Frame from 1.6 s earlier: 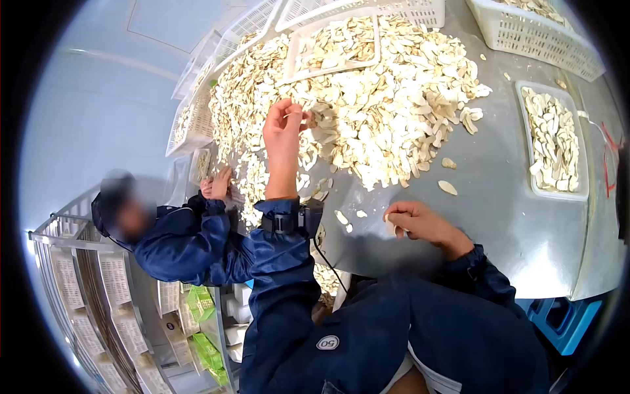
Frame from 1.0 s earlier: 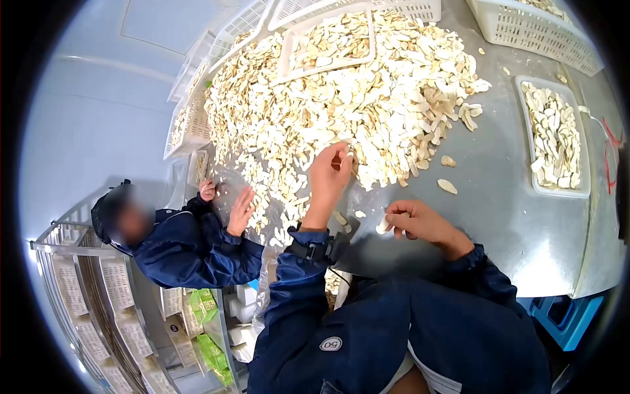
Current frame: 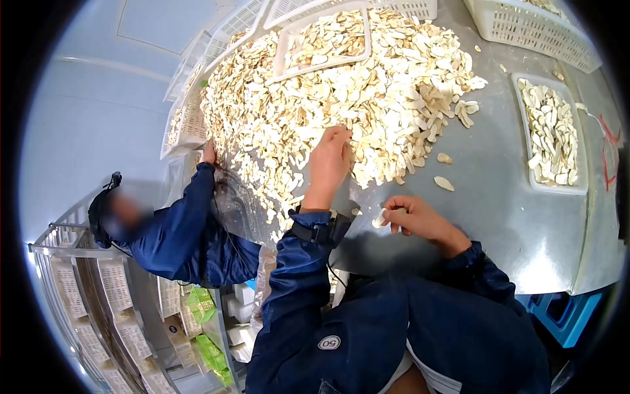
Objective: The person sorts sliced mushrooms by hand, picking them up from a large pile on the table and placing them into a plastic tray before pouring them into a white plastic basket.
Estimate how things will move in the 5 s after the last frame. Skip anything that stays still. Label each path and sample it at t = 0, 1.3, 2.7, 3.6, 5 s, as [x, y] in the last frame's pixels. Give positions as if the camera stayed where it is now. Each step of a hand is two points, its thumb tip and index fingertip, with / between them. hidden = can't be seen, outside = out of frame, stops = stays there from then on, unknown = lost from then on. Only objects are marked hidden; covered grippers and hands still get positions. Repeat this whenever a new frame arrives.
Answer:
left hand: [344, 144]/[347, 134] [365, 158]/[358, 164] [339, 124]/[340, 125] [318, 189]/[320, 182] [347, 189]/[343, 179]
right hand: [385, 215]/[383, 218] [386, 212]/[385, 216] [388, 212]/[386, 214] [386, 210]/[382, 214] [390, 198]/[385, 204]

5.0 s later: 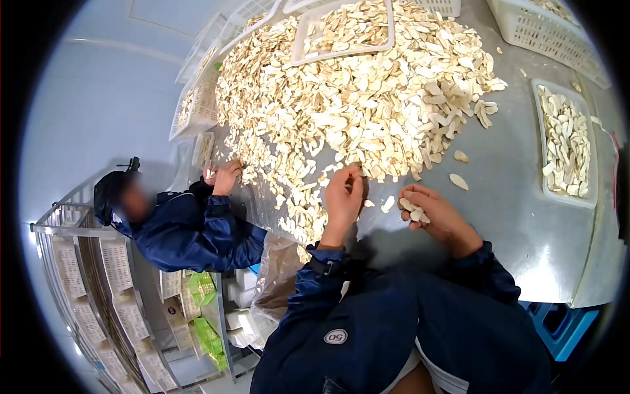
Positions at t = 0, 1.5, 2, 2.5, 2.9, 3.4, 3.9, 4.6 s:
left hand: [362, 179]/[358, 169] [371, 184]/[368, 181] [354, 183]/[344, 173] [342, 195]/[340, 192] [351, 188]/[349, 184] [365, 186]/[358, 177] [331, 182]/[346, 177] [311, 188]/[317, 186]

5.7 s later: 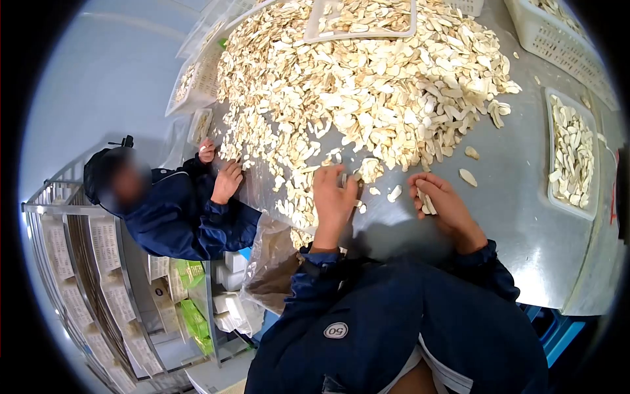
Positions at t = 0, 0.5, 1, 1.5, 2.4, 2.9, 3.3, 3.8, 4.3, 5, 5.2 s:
handful of mushroom slices: [426, 202] [428, 203] [427, 202] [427, 202] [427, 202] [426, 203] [427, 202] [430, 191] stops
small pale mushroom slice: hidden hidden [353, 182] [350, 184] [334, 190] [323, 193] [383, 182] [415, 180] [412, 180] hidden hidden
left hand: [352, 177]/[343, 168] [368, 171]/[360, 163] [348, 174]/[350, 166] [346, 180]/[346, 168] [316, 167]/[345, 158] [307, 174]/[324, 166] [383, 193]/[388, 165] [411, 177]/[427, 168] [411, 182]/[416, 171] [333, 61]/[325, 52] [344, 126]/[347, 122]

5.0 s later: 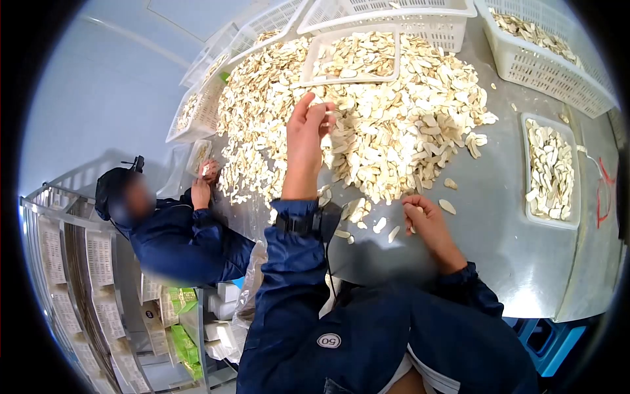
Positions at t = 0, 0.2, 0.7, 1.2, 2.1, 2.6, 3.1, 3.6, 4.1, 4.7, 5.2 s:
handful of mushroom slices: [414, 218] [415, 219] [415, 220] [412, 223] [415, 226] [414, 228] [414, 222] [413, 220] [414, 218] [413, 220] [426, 211]
long pale mushroom slice: hidden hidden [356, 201] [389, 215] [388, 212] [365, 201] [382, 208] [396, 213] [396, 213] [392, 215] hidden
left hand: [324, 109]/[318, 99] [333, 165]/[336, 161] [361, 201]/[358, 194] [391, 218]/[388, 201] [380, 217]/[379, 206] [367, 211]/[364, 197] [386, 218]/[384, 202] [388, 224]/[391, 211] [388, 225]/[392, 211] [391, 227]/[391, 209] [378, 235]/[380, 223]
right hand: [406, 206]/[402, 205] [407, 206]/[402, 205] [406, 207]/[401, 206] [400, 213]/[395, 214] [411, 205]/[406, 205] [402, 212]/[399, 211] [396, 218]/[394, 218] [395, 220]/[394, 215] [398, 218]/[395, 211] [394, 220]/[391, 214] [413, 199]/[411, 196]

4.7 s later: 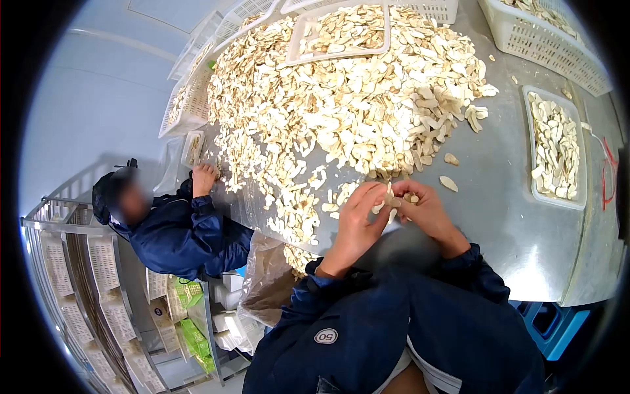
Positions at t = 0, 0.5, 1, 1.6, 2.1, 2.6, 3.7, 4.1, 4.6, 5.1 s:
handful of mushroom slices: [412, 199] [427, 189] [422, 194] [412, 206] [410, 206] [410, 210] [408, 210] [409, 210] [409, 211] [403, 215]
left hand: [389, 208]/[388, 188] [377, 217]/[377, 203] [387, 200]/[391, 188] [381, 189]/[381, 185] [377, 209]/[373, 198] [369, 203]/[371, 195] [319, 203]/[316, 195] [339, 201]/[337, 191] [346, 204]/[342, 189] [336, 173]/[331, 164]
right hand: [392, 200]/[389, 194] [411, 177]/[410, 174] [407, 182]/[404, 180] [410, 178]/[397, 184] [402, 187]/[395, 190] [399, 190]/[393, 193] [398, 192]/[391, 193] [398, 192]/[391, 193] [398, 193]/[391, 194] [391, 200]/[387, 205]

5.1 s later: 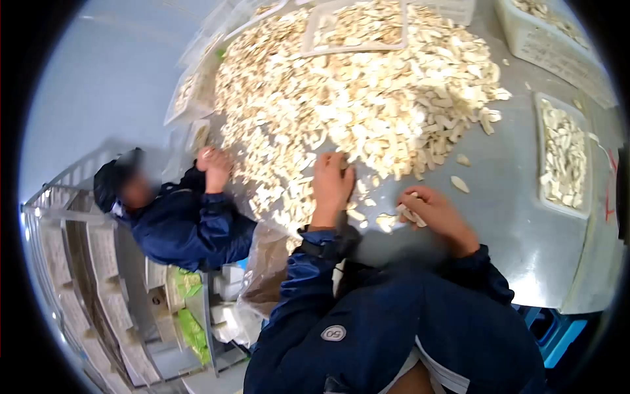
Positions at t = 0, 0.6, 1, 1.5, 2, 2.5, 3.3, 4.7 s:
shallow white plastic tray: [564, 156] [564, 156] [564, 156] [574, 166] hidden hidden [544, 169] [544, 169]
handful of mushroom slices: [413, 214] [558, 173] hidden hidden hidden hidden hidden hidden
left hand: [346, 168]/[342, 158] [334, 175]/[335, 165] [335, 182]/[334, 170] [333, 197]/[332, 183] [333, 196]/[334, 191] [340, 204]/[337, 189] [298, 192]/[297, 185] [330, 216]/[324, 203]
right hand: [402, 197]/[397, 202] [567, 137]/[565, 133] [602, 157]/[606, 154] [594, 220]/[590, 222] unknown

